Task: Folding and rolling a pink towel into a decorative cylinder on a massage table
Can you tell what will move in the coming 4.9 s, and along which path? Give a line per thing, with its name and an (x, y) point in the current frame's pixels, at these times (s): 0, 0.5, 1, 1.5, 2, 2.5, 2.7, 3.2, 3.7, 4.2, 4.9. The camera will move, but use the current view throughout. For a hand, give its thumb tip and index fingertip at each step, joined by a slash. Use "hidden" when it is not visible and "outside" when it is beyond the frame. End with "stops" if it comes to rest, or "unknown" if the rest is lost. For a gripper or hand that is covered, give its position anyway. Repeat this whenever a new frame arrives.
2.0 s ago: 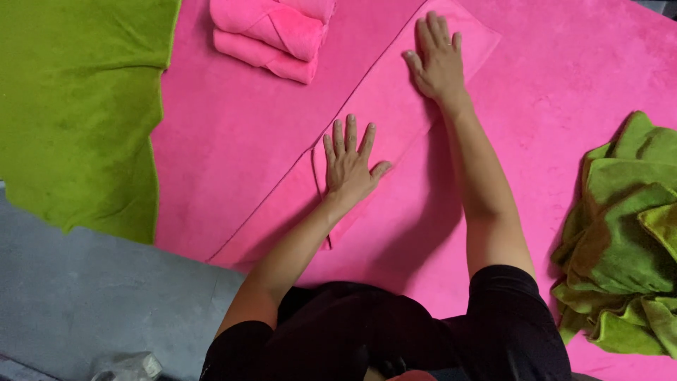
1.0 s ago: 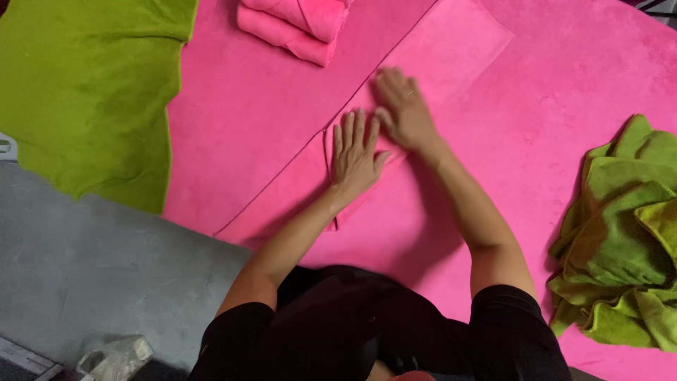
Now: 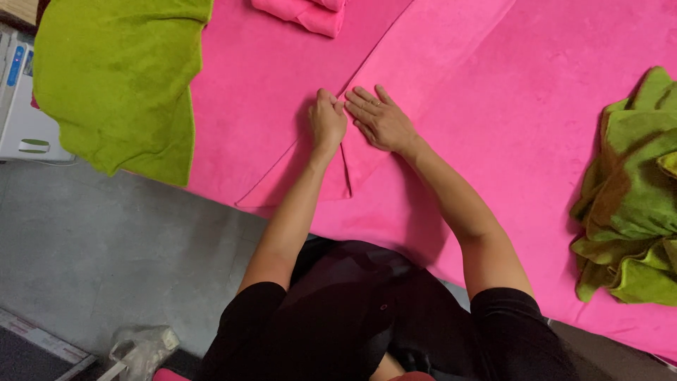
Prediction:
left hand: (338, 103)/(335, 103) (363, 159)/(351, 156) (362, 192)/(350, 174) (355, 195)/(352, 177) (352, 187)/(357, 179) (357, 123)/(359, 102) (352, 146)/(364, 127) (351, 185)/(352, 139) (350, 194)/(351, 144) (330, 202)/(307, 164) (370, 131)/(367, 102)
right hand: (353, 122)/(343, 101) (348, 129)/(334, 105) (349, 131)/(334, 107) (349, 132)/(335, 104) (349, 132)/(335, 104) (345, 202)/(341, 167) (349, 233)/(338, 210) (350, 124)/(339, 108) (341, 125)/(332, 100) (339, 129)/(330, 101) (346, 223)/(338, 188)

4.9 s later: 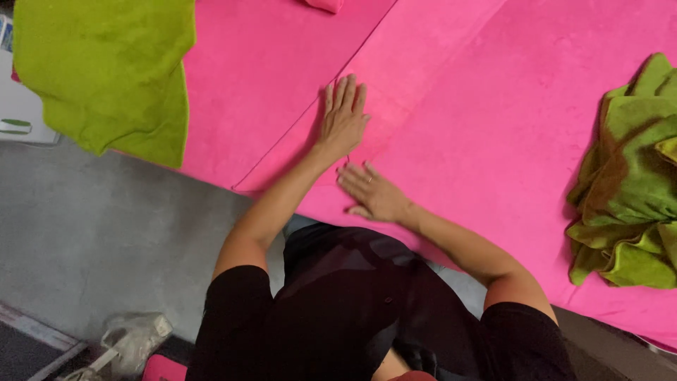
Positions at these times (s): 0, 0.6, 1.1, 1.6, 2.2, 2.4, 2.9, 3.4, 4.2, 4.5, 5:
pink towel: (386, 74) (386, 74) (386, 74) (386, 74) (385, 73) (389, 73) (418, 135) (426, 206) (427, 139) stops
left hand: (370, 117)/(367, 87) (391, 134)/(355, 79) (393, 135)/(351, 79) (362, 179)/(366, 149) (346, 175)/(360, 162) (341, 176)/(358, 164) (317, 199)/(333, 184) (325, 147)/(334, 149) (288, 134)/(265, 136) (285, 132)/(261, 137) (435, 163)/(442, 126)
right hand: (344, 211)/(337, 175) (391, 113)/(395, 81) outside outside outside outside (572, 108)/(572, 91) (610, 207)/(609, 208) (567, 159)/(567, 171) (574, 164)/(574, 175) (451, 145)/(459, 132)

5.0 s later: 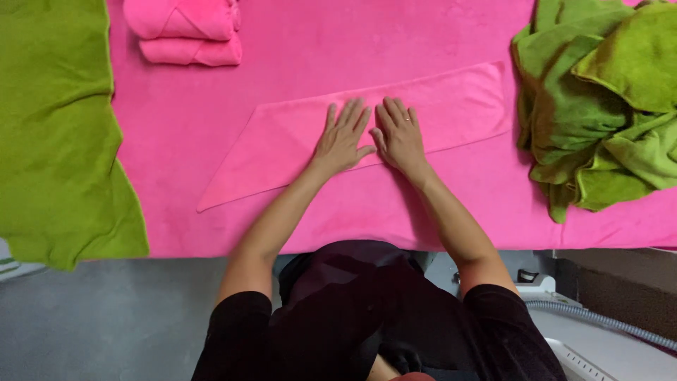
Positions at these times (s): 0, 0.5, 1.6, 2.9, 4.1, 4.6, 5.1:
pink towel: (358, 129) (358, 129) (358, 129) (354, 131) (338, 137) (335, 134) (333, 133)
right hand: (380, 125)/(382, 111) (462, 85)/(484, 65) (308, 134)/(316, 102) (476, 93)/(502, 82) (392, 117)/(386, 97) (420, 97)/(412, 91) (424, 77)/(419, 70)

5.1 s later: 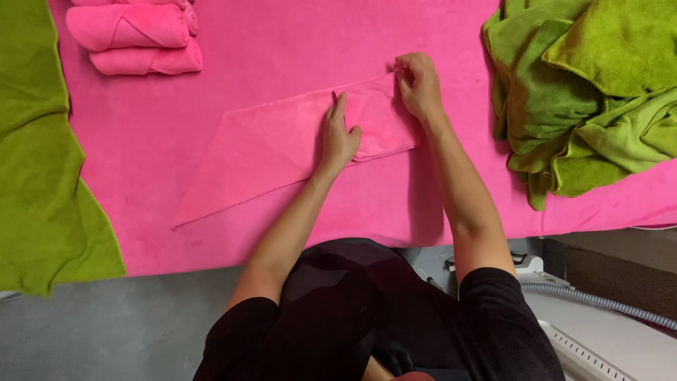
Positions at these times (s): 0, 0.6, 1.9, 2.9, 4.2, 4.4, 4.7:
pink towel: (310, 139) (313, 140) (313, 140) (313, 140) (315, 133) (350, 119) (369, 115)
left hand: (354, 127)/(342, 93) (353, 128)/(337, 93) (354, 128)/(350, 95) (369, 158)/(351, 101) (246, 90)/(247, 86) (305, 41)/(315, 41) (340, 37)/(352, 34)
right hand: (402, 73)/(396, 66) (376, 107)/(385, 76) (357, 134)/(367, 103) (386, 103)/(394, 79) (417, 147)/(419, 109) (430, 184)/(451, 151) (425, 205)/(457, 181)

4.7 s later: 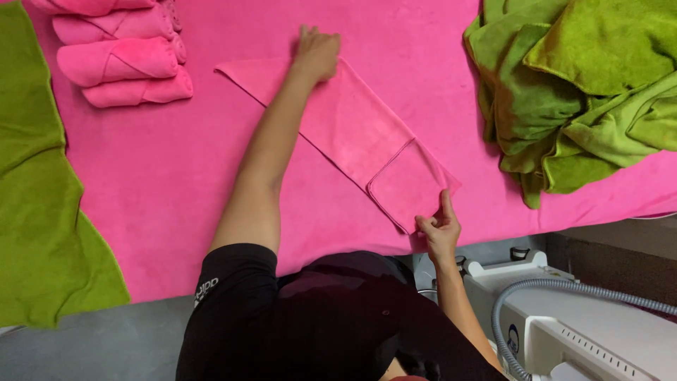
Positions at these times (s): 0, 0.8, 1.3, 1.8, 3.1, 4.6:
pink towel: (354, 132) (346, 128) (345, 126) (345, 126) (341, 123) (340, 121)
left hand: (320, 59)/(332, 55) (375, 169)/(379, 154) (399, 205)/(394, 171) (420, 220)/(412, 191) (403, 213)/(399, 213) (391, 214)/(389, 204)
right hand: (416, 217)/(446, 191) (422, 173)/(416, 159) (430, 145)/(430, 128) (423, 164)/(424, 137) (435, 176)/(430, 173) (432, 178)/(421, 173)

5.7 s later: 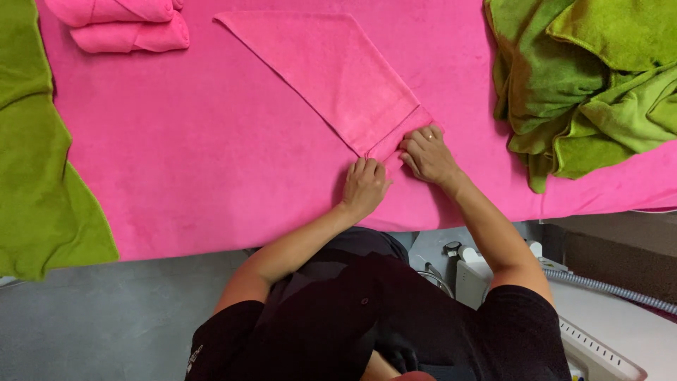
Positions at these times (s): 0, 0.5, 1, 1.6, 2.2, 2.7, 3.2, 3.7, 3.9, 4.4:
pink towel: (347, 87) (345, 86) (342, 83) (340, 80) (335, 74) (334, 73) (330, 71) stops
left hand: (391, 179)/(380, 169) (384, 168)/(379, 160) (380, 169)/(376, 155) (375, 160)/(373, 147) (368, 156)/(361, 136) (372, 154)/(361, 137) (362, 141)/(353, 129) (357, 126)/(353, 121) (364, 99)/(374, 82) (290, 53)/(260, 14)
right hand: (398, 153)/(400, 145) (387, 155)/(396, 146) (374, 144)/(392, 138) (370, 127)/(388, 128) (363, 124)/(381, 119) (360, 113)/(377, 115) (361, 120)/(369, 111) (361, 124)/(373, 120) (361, 122)/(371, 119) (349, 108)/(361, 114)

